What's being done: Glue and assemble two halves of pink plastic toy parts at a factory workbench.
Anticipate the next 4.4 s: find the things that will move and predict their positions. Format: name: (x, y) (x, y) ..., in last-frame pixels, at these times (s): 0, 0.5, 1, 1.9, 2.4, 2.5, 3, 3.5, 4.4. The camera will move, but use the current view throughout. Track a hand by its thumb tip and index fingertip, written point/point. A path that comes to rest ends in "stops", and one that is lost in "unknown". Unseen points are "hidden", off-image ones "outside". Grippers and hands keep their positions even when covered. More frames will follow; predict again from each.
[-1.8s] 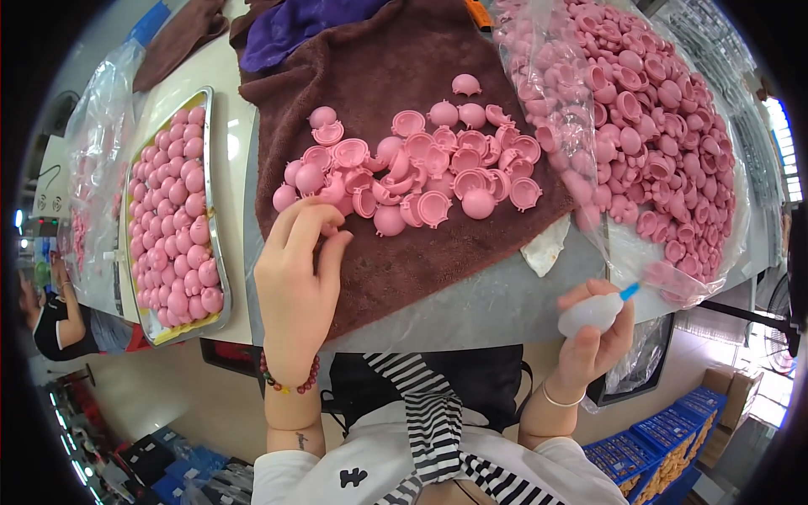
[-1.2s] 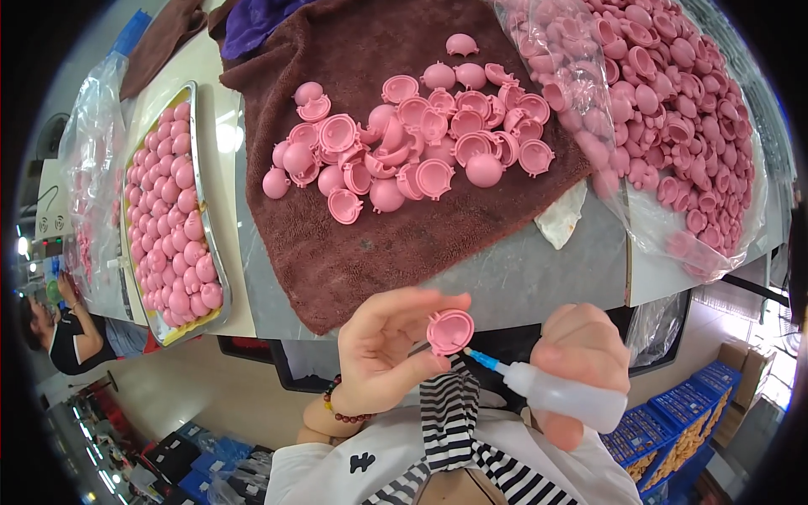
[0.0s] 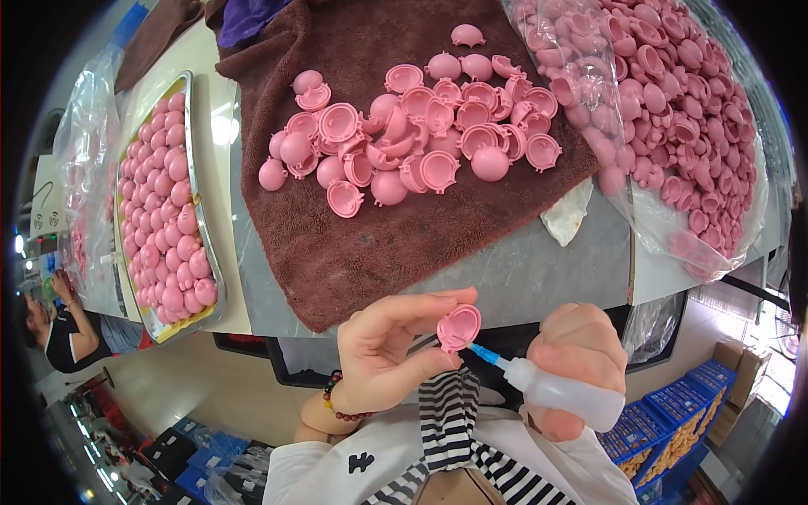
glue bottle with blue nozzle: (564, 393) (551, 387) (566, 377) (571, 385) (622, 214) (614, 214) (622, 217) stops
pink half shell with pegs: (458, 327) (459, 328) (461, 330) (451, 324) (450, 345) (443, 344) (453, 345) (457, 333) (490, 346)
pink half shell with ears: hidden hidden hidden hidden hidden hidden (686, 249) (530, 288) (505, 342)
left hand: (452, 360)/(449, 301) (453, 361)/(452, 302) (455, 366)/(454, 306) (448, 360)/(424, 293) (426, 370)/(438, 302) (418, 373)/(432, 304) (432, 376)/(443, 308) (450, 368)/(448, 307) (487, 372)/(495, 316)
right hand: (521, 447)/(527, 354) (509, 438)/(521, 341) (562, 450)/(538, 329) (568, 436)/(561, 338) (615, 231)/(646, 214) (626, 235)/(654, 217) (664, 257)/(681, 235) (542, 307)/(534, 271) (494, 356)/(509, 324)

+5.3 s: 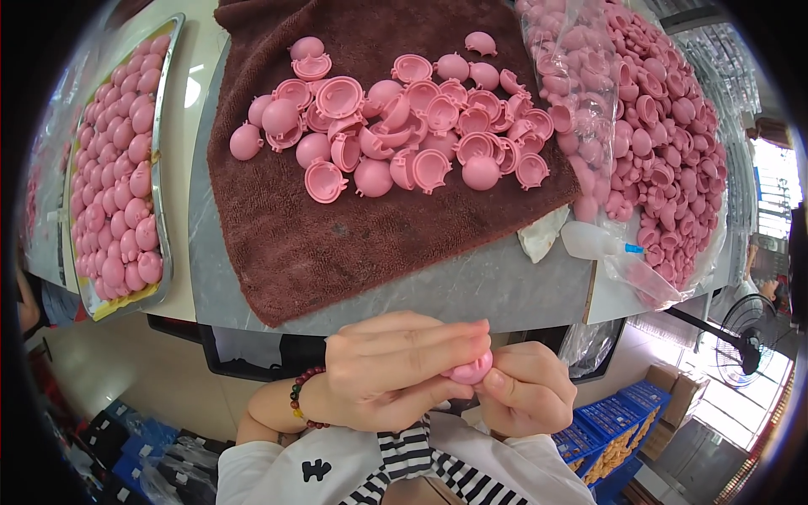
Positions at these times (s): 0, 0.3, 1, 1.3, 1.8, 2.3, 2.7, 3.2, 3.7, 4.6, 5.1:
glue bottle with blue nozzle: (592, 242) (592, 242) (583, 266) (596, 290) (597, 316) (596, 339) (541, 422) (530, 417) (544, 410) (549, 401) (614, 283)
pink half shell with pegs: (465, 364) (407, 333) (343, 367) (91, 218) hidden hidden hidden hidden hidden hidden hidden
pink half shell with ears: (473, 370) (412, 334) (345, 368) (91, 218) hidden hidden hidden hidden hidden hidden hidden
pink half shell with pegs: (245, 141) (245, 141) (245, 141) (245, 141) (246, 160) (382, 316) (440, 330) (439, 329) (441, 333) (437, 334) (427, 352)
left hand: (465, 389)/(477, 338) (387, 367)/(432, 297) (331, 386)/(336, 322) (109, 203)/(96, 178) (251, 168)/(239, 144) (358, 348)/(372, 271) (419, 361)/(433, 294) (419, 358)/(433, 291) (429, 369)/(424, 295) (425, 365)/(433, 308) (407, 365)/(411, 315)
right hand: (466, 374)/(486, 375) (598, 311)/(646, 282) (581, 269)/(582, 246) (603, 304)/(596, 266) (604, 335)/(598, 288) (590, 379)/(599, 302) (497, 471)/(519, 376) (484, 464)/(507, 371) (520, 481)/(526, 363) (534, 471)/(532, 351) (607, 298)/(633, 270)

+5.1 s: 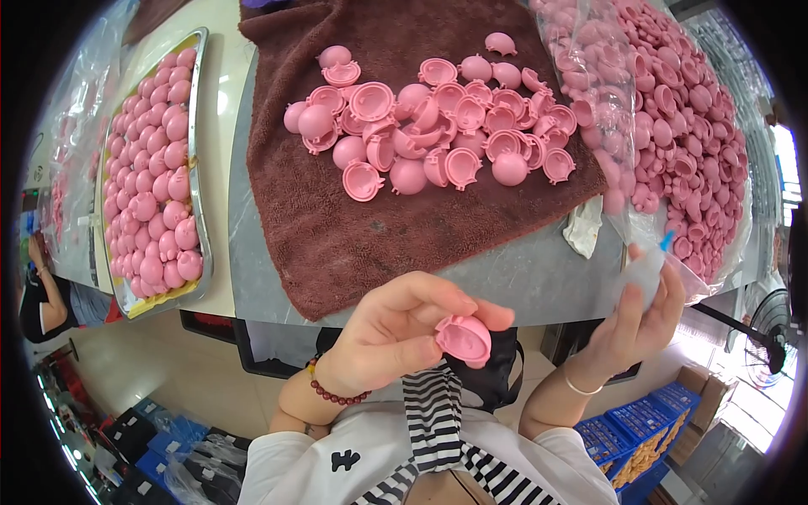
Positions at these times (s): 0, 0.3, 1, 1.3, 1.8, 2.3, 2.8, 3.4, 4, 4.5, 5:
glue bottle with blue nozzle: (644, 275) (630, 244) (623, 245) stops
pink half shell with pegs: (463, 341) (483, 341) (471, 346) (479, 341) (489, 333) (479, 308) (459, 301) (467, 311) (495, 337) (501, 338) (501, 353)
pink half shell with ears: hidden hidden (670, 282) (563, 297) hidden hidden hidden (514, 283) (512, 335) (513, 334) (508, 358)
left hand: (444, 354)/(449, 306) (453, 364)/(463, 300) (459, 390)/(459, 315) (464, 382)/(468, 310) (479, 361)/(494, 308) (471, 347)/(465, 270) (445, 335)/(445, 263) (454, 348)/(459, 275) (485, 360)/(497, 311) (495, 361)/(507, 309) (504, 393)/(517, 329)
right hand: (638, 291)/(663, 263) (616, 256)/(648, 239) (661, 283)/(672, 262) (545, 314)/(577, 282) (523, 323)/(530, 309) (471, 320)/(470, 301) (528, 385)/(518, 369) (541, 299)/(532, 264) (494, 348)/(520, 312) (494, 346)/(525, 318) (497, 362)/(525, 358)

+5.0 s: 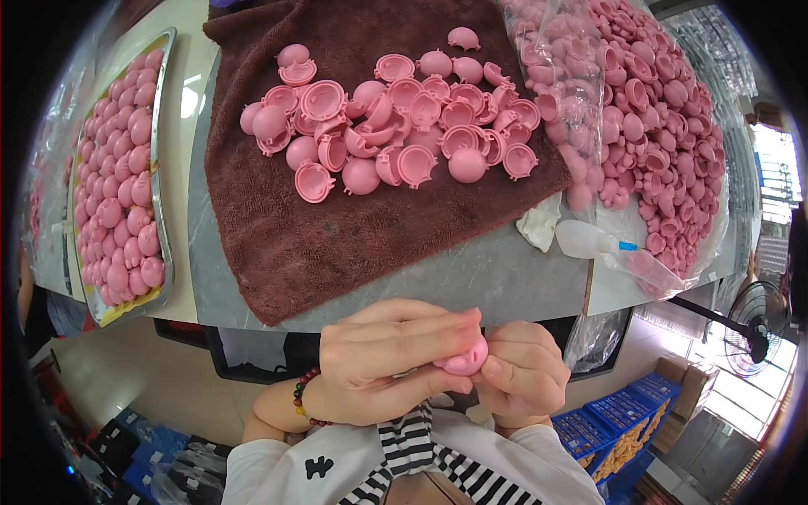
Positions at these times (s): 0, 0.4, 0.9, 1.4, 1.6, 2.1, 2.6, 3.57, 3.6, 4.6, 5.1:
glue bottle with blue nozzle: (587, 241) (587, 241) (609, 246) (599, 270) (588, 264) (591, 274) (609, 294) (588, 364) (588, 368) (553, 386) (556, 380)
pink half shell with pegs: (458, 353) (455, 357) (415, 335) (273, 325) (93, 200) hidden hidden hidden hidden hidden hidden
pink half shell with ears: (467, 359) (464, 360) (415, 335) (273, 325) (93, 200) hidden hidden hidden hidden hidden hidden
pink half shell with pegs: (314, 182) (314, 182) (314, 182) (314, 182) (314, 182) (337, 204) (407, 339) (458, 334) stops
left hand: (465, 394)/(473, 329) (459, 396)/(468, 334) (379, 360)/(437, 303) (258, 357)/(241, 302) (104, 205)/(88, 185) (331, 223)/(331, 196) (423, 370)/(417, 334) (442, 347)/(477, 316) (442, 349)/(473, 314) (437, 363)/(454, 300) (434, 369)/(458, 306)
right hand: (457, 363)/(483, 358) (472, 359)/(496, 355) (593, 251)/(608, 235) (599, 277)/(596, 247) (588, 269)/(588, 242) (585, 281)/(586, 246) (595, 298)/(603, 253) (629, 401)/(579, 332) (626, 410)/(578, 336) (563, 446)/(532, 351) (560, 442)/(540, 341)

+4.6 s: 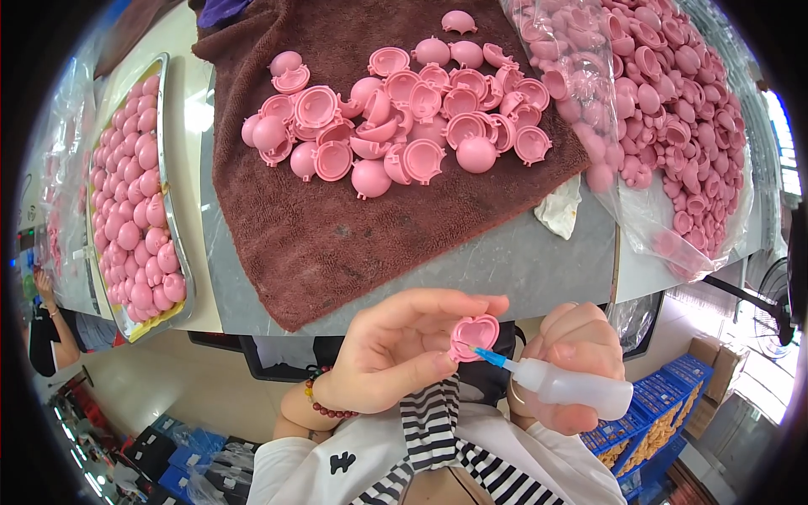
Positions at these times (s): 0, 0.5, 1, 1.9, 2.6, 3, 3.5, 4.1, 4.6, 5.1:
glue bottle with blue nozzle: (571, 388) (573, 382) (581, 380) (600, 380) (618, 222) stops
pink half shell with pegs: (473, 337) (469, 338) (468, 337) (461, 335) (438, 352) (448, 330) (440, 328) (439, 330) (458, 337) (461, 347)
pink half shell with ears: hidden hidden hidden hidden hidden hidden (683, 282) (513, 268) (482, 332) (470, 353)
left hand: (453, 364)/(469, 298) (451, 369)/(473, 305) (453, 370)/(471, 306) (452, 362)/(461, 316) (400, 365)/(458, 301) (416, 347)/(454, 274) (421, 358)/(439, 279) (420, 352)/(449, 278) (455, 351)/(462, 304) (472, 398)/(470, 305)
right hand: (580, 450)/(551, 350) (578, 446)/(558, 339) (592, 443)/(570, 338) (600, 443)/(609, 343) (665, 240)/(691, 225) (673, 220)/(679, 201) (679, 294)/(694, 269) (521, 289)/(530, 256) (468, 338)/(485, 306) (467, 357)/(488, 345)

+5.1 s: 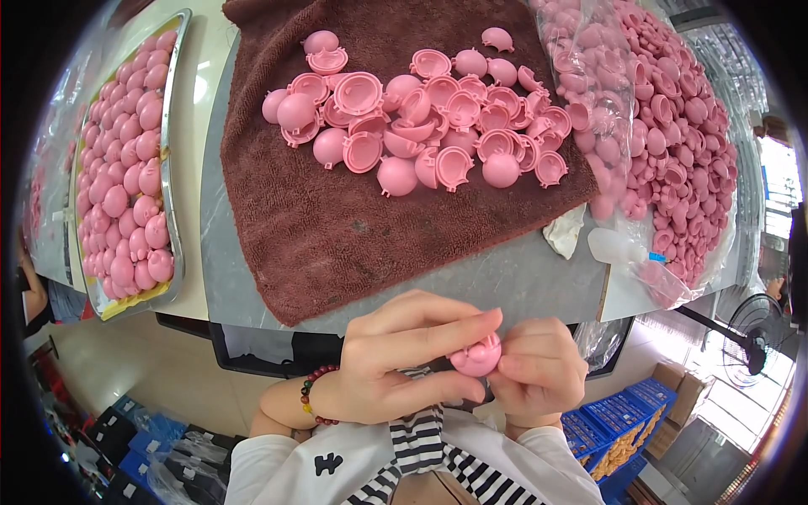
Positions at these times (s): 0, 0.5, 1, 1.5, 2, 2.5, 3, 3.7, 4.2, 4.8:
glue bottle with blue nozzle: (617, 247) (617, 247) (617, 247) (635, 273) (630, 300) (612, 295) (595, 297) (580, 420) (568, 417) (575, 415)
pink half shell with pegs: (473, 352) (468, 366) (424, 350) (453, 369) (322, 314) hidden hidden hidden hidden hidden
pink half shell with ears: (478, 359) (476, 372) (426, 353) (453, 372) (322, 314) hidden hidden hidden hidden hidden
pink half shell with pegs: (295, 111) (295, 111) (295, 111) (295, 111) (295, 111) (295, 111) (297, 168) (470, 341) hidden hidden
left hand: (478, 403)/(486, 312) (471, 404)/(482, 344) (376, 370)/(450, 325) (459, 417)/(470, 350) (317, 328)/(302, 289) (228, 177)/(227, 127) (298, 182)/(290, 147) (448, 380)/(463, 298) unknown
right hand: (470, 363)/(499, 351) (469, 377)/(496, 374) (641, 324)/(664, 312) (631, 273)/(638, 249) (637, 304)/(628, 264) (619, 310)/(617, 263) (599, 315)/(597, 263) (549, 481)/(560, 381) (527, 474)/(541, 379) (529, 471)/(548, 376)

